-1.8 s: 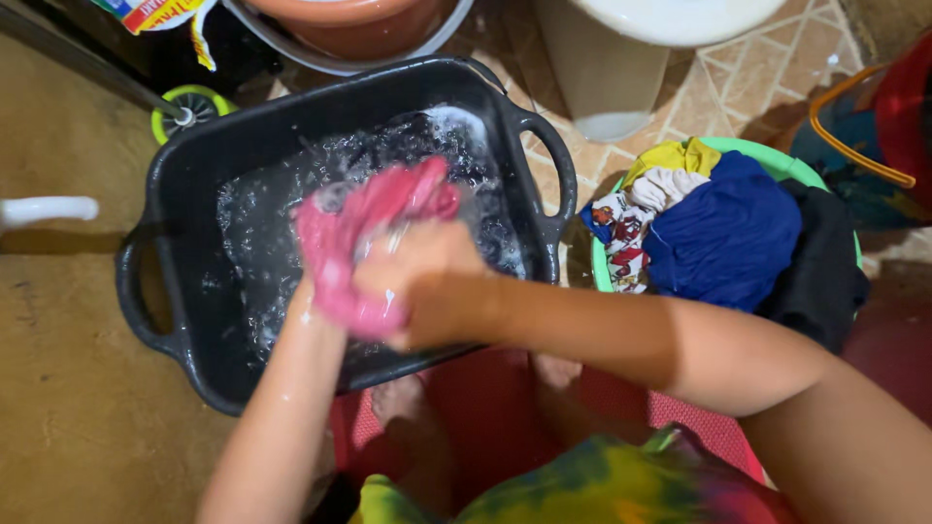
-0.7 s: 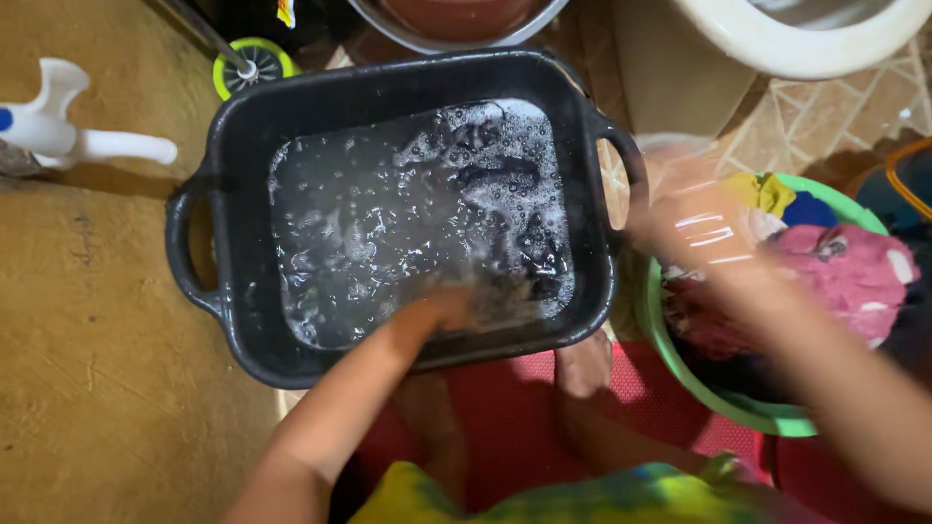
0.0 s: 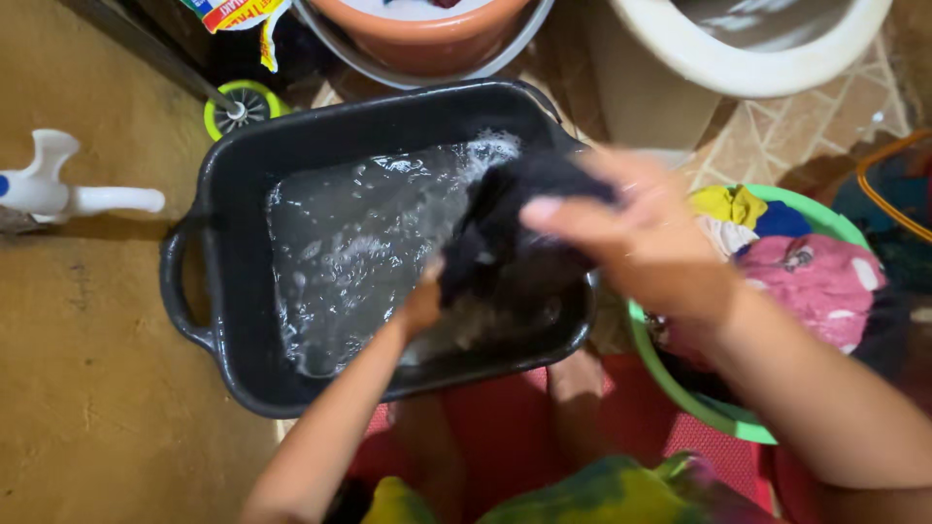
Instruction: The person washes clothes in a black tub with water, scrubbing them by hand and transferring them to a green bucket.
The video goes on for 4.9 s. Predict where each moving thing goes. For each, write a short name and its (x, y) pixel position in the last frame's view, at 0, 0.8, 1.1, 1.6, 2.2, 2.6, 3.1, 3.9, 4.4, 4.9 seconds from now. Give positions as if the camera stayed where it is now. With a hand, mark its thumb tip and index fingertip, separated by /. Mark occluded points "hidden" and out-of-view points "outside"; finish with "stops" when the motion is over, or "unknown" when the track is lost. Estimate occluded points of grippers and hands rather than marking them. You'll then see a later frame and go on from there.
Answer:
black garment: (517, 233) (453, 260) (450, 279) (445, 224) (496, 242) (455, 299) (855, 281) (853, 313) stops
black plastic tub: (393, 247) (393, 247) (393, 247) (393, 247) (393, 247) (393, 247) (393, 247) (414, 244) (402, 250) (404, 270)
left hand: (467, 287)/(464, 245) (420, 295)/(418, 271) (437, 251)/(423, 225) (326, 206)/(358, 206) (443, 233)/(446, 184) (499, 212)/(510, 220) (590, 236)/(569, 200) (376, 381)/(375, 367) (336, 386)/(349, 378) (335, 404)/(350, 398)
right hand: (545, 218)/(531, 197) (489, 275)/(457, 211) (475, 324)/(479, 238) (491, 232)/(483, 189) (545, 165)/(487, 172) (467, 355)/(483, 314) (874, 152)/(836, 165) (521, 347)/(513, 336) (529, 364)/(530, 346) (562, 374)/(541, 359)

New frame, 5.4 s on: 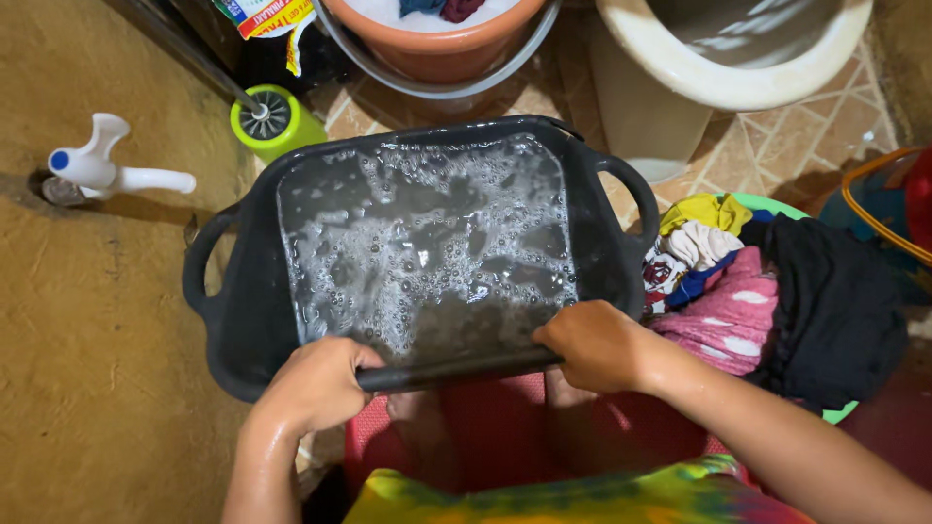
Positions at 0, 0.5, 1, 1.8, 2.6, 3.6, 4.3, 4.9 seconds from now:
black plastic tub: (422, 259) (416, 256) (420, 255) (421, 254) (438, 248) (437, 248) (439, 240) (438, 234)
left hand: (362, 389)/(384, 379) (354, 391)/(382, 382) (354, 390)/(382, 378) (355, 388)/(385, 371) (363, 364)/(377, 355) (359, 357)/(374, 352) (390, 292)/(341, 264) (391, 275)/(339, 251)
right hand: (570, 360)/(553, 353) (570, 360)/(555, 347) (575, 352)/(553, 341) (572, 353)/(554, 343) (584, 330)/(563, 325) (587, 322)/(564, 321) (533, 260)/(551, 218) (532, 247)/(555, 206)

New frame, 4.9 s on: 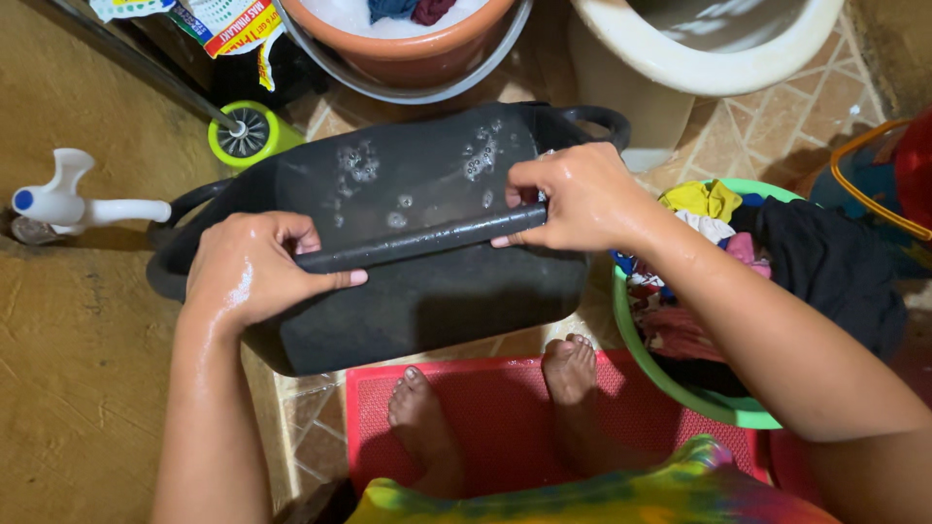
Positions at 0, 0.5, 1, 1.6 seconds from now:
black plastic tub: (396, 240) (398, 220) (406, 233) (415, 276)
left hand: (358, 284)/(304, 262) (292, 226)/(231, 232) (291, 195)/(231, 211) (316, 179)/(286, 192)
right hand: (499, 247)/(521, 203) (495, 185)/(554, 149) (484, 134)/(543, 115) (506, 139)/(552, 145)

